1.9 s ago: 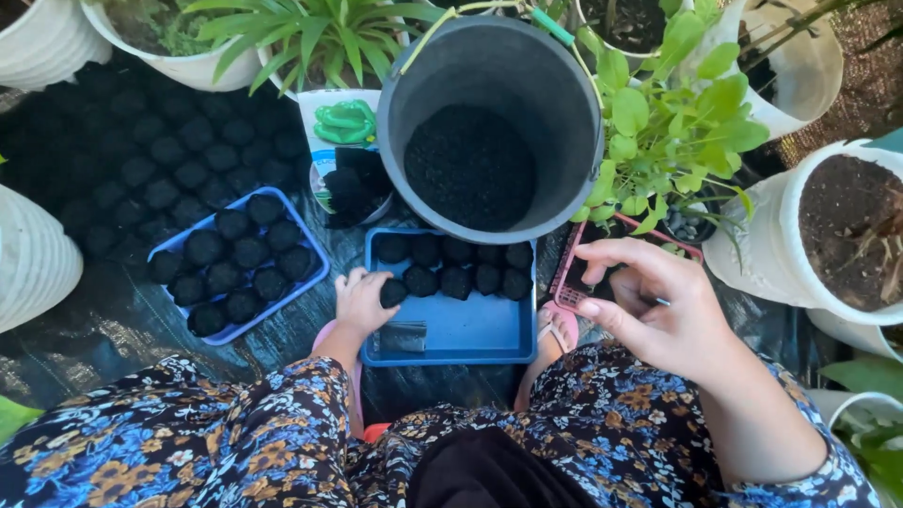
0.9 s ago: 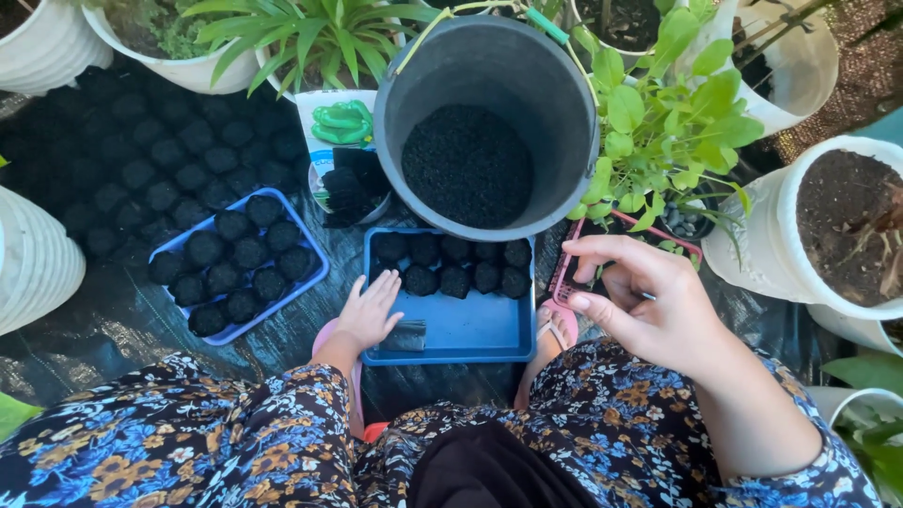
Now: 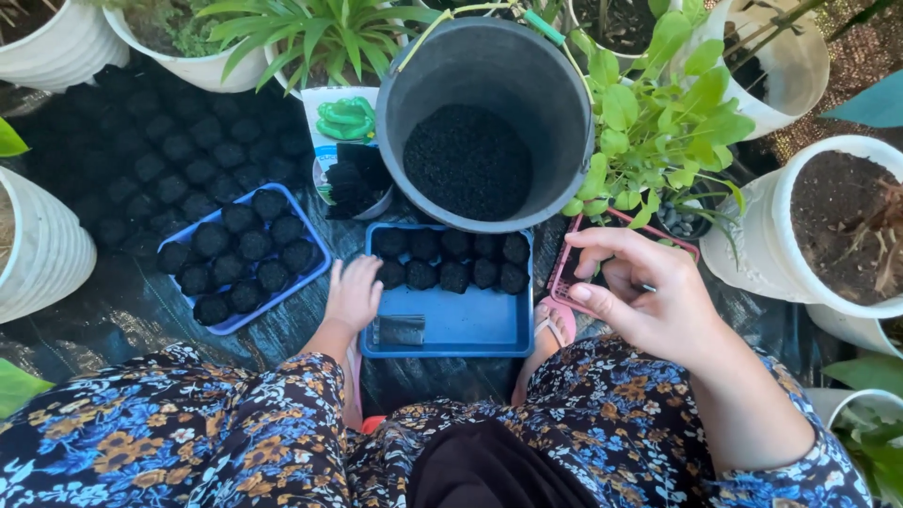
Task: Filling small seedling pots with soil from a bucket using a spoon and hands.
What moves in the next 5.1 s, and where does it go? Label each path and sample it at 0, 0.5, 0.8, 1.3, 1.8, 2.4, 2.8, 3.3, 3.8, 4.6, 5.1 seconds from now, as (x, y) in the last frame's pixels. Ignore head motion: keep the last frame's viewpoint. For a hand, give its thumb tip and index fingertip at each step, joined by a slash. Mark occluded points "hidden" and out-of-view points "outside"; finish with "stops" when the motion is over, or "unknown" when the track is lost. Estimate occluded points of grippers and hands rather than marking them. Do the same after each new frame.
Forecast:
metal spoon: (638, 285) (648, 285) (665, 276) (665, 211) (620, 173) (582, 161) (602, 163) (612, 204) (627, 206) (584, 187) hidden
black plastic seedling bag: (401, 329) (401, 329) (401, 329) (401, 329) (401, 329) (401, 329) (401, 329) (401, 329) (407, 332) (457, 259) (505, 207)
left hand: (382, 281)/(381, 258) (400, 300)/(395, 270) (356, 246)/(354, 231) (471, 112)/(465, 124) (494, 148)/(483, 146) (479, 166)/(475, 155) (454, 320)/(461, 320) (397, 341)/(409, 311) (400, 315)/(402, 319) (447, 225)/(445, 219) (475, 164)/(480, 156)
right hand: (577, 285)/(572, 239) (585, 283)/(579, 240) (603, 273)/(598, 229) (731, 141)/(679, 114) (632, 121)/(603, 98) (605, 113)/(582, 85) (649, 139)/(614, 111) (628, 199)/(630, 173) (645, 200)/(647, 176) (607, 163)/(565, 155) (513, 199)/(517, 165)

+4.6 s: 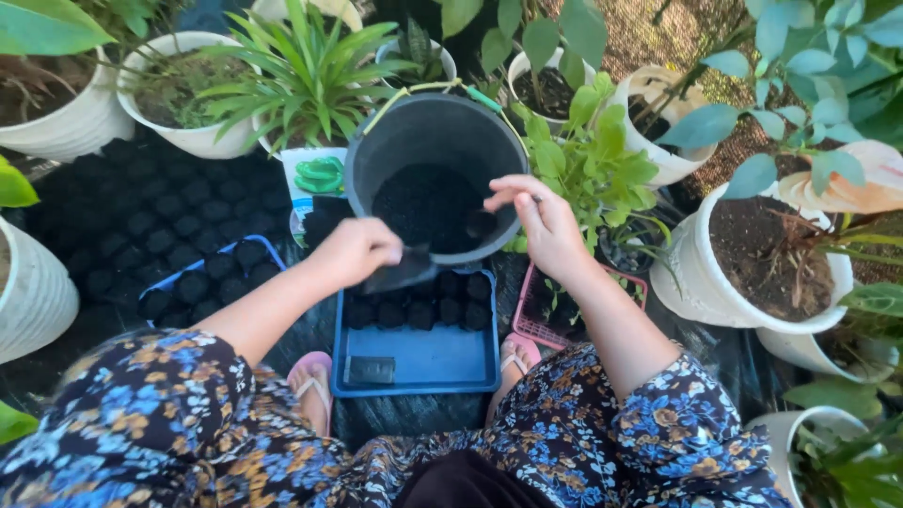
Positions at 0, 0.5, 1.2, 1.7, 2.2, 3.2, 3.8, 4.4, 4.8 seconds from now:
metal spoon: (505, 212) hidden hidden (451, 269) (463, 276) (526, 261) (522, 266) (529, 272) hidden
black plastic seedling bag: (401, 271) (409, 206) (399, 201) (402, 211) (429, 231) (427, 262) (426, 269) (431, 272) (438, 219)
left hand: (404, 257)/(402, 252) (419, 198)/(422, 191) (441, 221)/(436, 204) (418, 236)/(424, 231) (412, 276)/(433, 278) (389, 297)/(409, 283) (399, 310)/(409, 290) (420, 316)/(424, 292) (404, 200)/(416, 199)
right hand: (520, 192)/(488, 187) (450, 225)/(450, 196) (463, 240)/(446, 247) (455, 263)/(451, 276) (470, 271)/(462, 282) (457, 287)/(464, 294) (456, 294)/(466, 300) (460, 306)/(465, 304) (459, 268)/(481, 268)

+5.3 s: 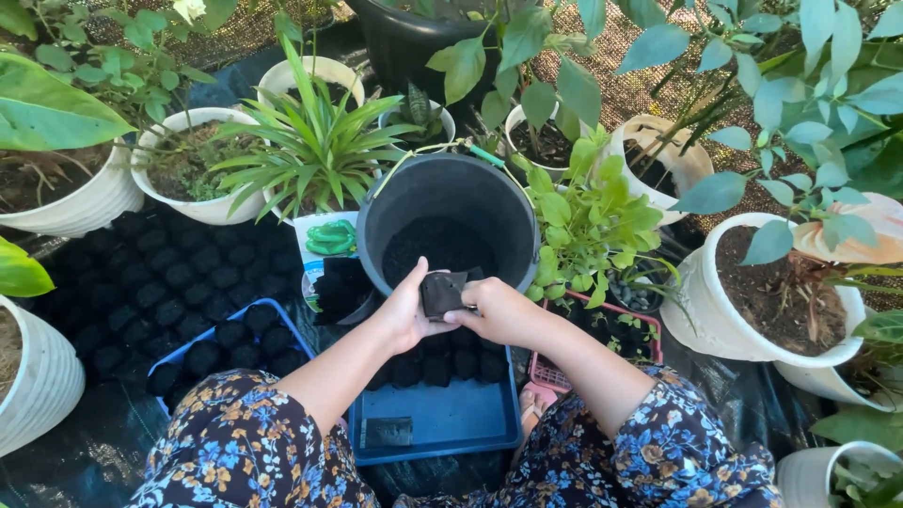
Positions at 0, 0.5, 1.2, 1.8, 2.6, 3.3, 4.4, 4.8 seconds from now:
metal spoon: hidden hidden hidden hidden hidden hidden (447, 262) (472, 280)
black plastic seedling bag: (443, 294) (435, 287) (446, 292) (448, 283) (402, 234) (411, 216) (408, 231) (392, 252)
left hand: (424, 256)/(449, 273) (416, 249)/(447, 264) (419, 252)/(452, 266) (433, 253)/(460, 258) (378, 212)/(392, 221) (381, 199)/(405, 188) (382, 212)/(406, 201) (369, 234)/(392, 222)
right hand: (445, 321)/(477, 324) (461, 292)/(447, 287) (460, 316)/(456, 278) (456, 301)/(456, 268) (464, 220)/(468, 230) (443, 239)/(438, 244) (455, 246)/(448, 251) (499, 247)/(482, 254)

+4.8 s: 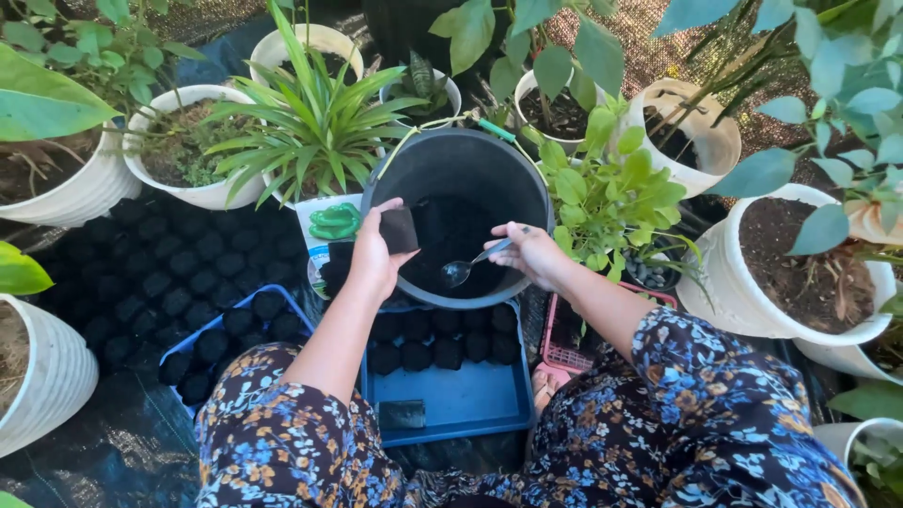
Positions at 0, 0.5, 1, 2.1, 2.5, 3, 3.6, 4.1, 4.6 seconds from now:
metal spoon: (483, 257) (512, 221) (489, 234) (456, 255) (457, 256) (463, 255) (464, 257) (510, 206) (482, 230)
black plastic seedling bag: (399, 230) (415, 240) (434, 253) (427, 251) (428, 253) (427, 257) (432, 256) (411, 239) (403, 227)
left hand: (375, 212)/(399, 199) (392, 220)/(399, 216) (415, 234)/(437, 227) (408, 227)/(436, 223) (409, 222)/(444, 226) (412, 221)/(441, 220) (416, 228)/(449, 225) (390, 227)/(417, 214) (394, 208)/(410, 198)
right hand: (510, 223)/(493, 230) (565, 189)/(540, 195) (518, 218)/(500, 217) (473, 269)/(462, 262) (470, 267)/(460, 260) (476, 274)/(467, 264) (475, 272)/(469, 270) (535, 208)/(521, 210) (480, 227)/(481, 230)

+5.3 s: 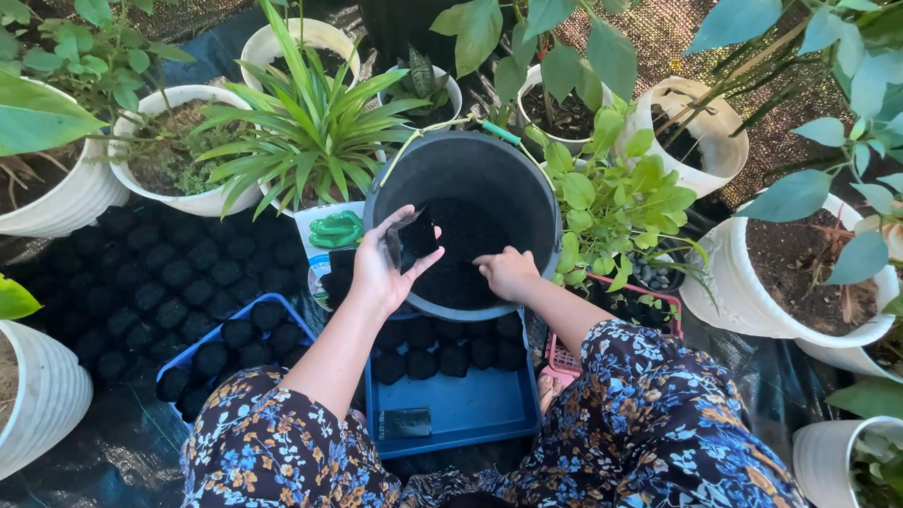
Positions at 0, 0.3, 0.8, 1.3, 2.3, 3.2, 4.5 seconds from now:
metal spoon: (473, 269) (468, 282) (488, 279) (498, 285) (526, 244) (491, 299) (497, 189)
black plastic seedling bag: (411, 240) (415, 243) (423, 252) (427, 258) (424, 258) (447, 275) (413, 238)
left hand: (387, 222)/(411, 208) (397, 224)/(416, 211) (403, 232)/(422, 220) (412, 239)/(433, 223) (405, 242)/(426, 227) (426, 250)/(459, 234) (378, 226)/(410, 208)
right hand: (481, 267)/(477, 264) (470, 276)/(466, 279) (524, 260)/(501, 266) (527, 273)/(504, 274) (589, 215)/(551, 226) (495, 313)/(487, 304) (542, 182)/(521, 192)

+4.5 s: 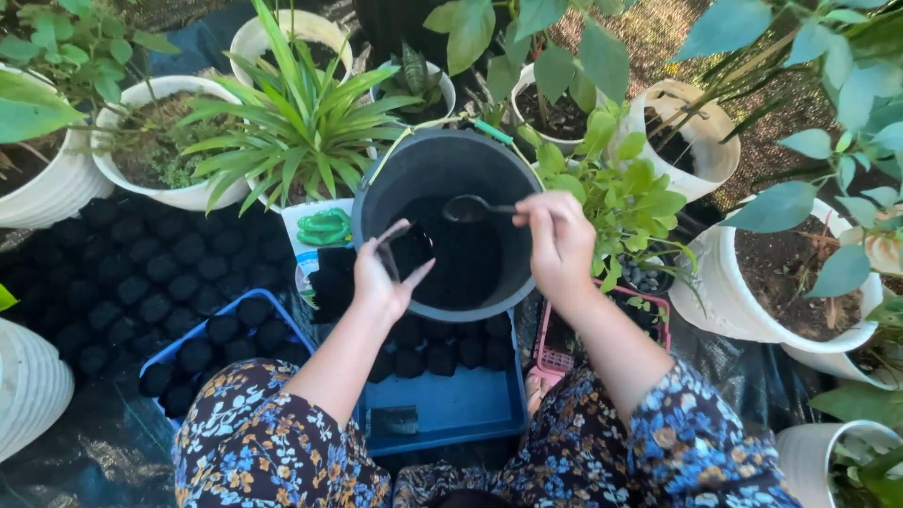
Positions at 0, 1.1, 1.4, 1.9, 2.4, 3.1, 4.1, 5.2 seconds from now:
metal spoon: (494, 209) (467, 282) (474, 287) (483, 286) (484, 277) (496, 258) (483, 274) (484, 269)
black plastic seedling bag: (408, 251) (396, 248) (400, 258) (406, 263) (408, 265) (415, 266) (433, 280) (438, 281)
left hand: (373, 240)/(405, 221) (358, 231)/(393, 217) (370, 239)/(401, 227) (384, 245)/(411, 232) (384, 242)/(412, 229) (393, 245)/(414, 232) (417, 251)/(449, 241) (420, 251)/(453, 241)
right hand: (539, 203)/(517, 212) (485, 266)/(470, 271) (497, 274)/(479, 276) (514, 270)/(494, 273) (522, 261)/(500, 263) (551, 228)/(524, 236) (512, 269)/(497, 273) (514, 268)/(499, 269)

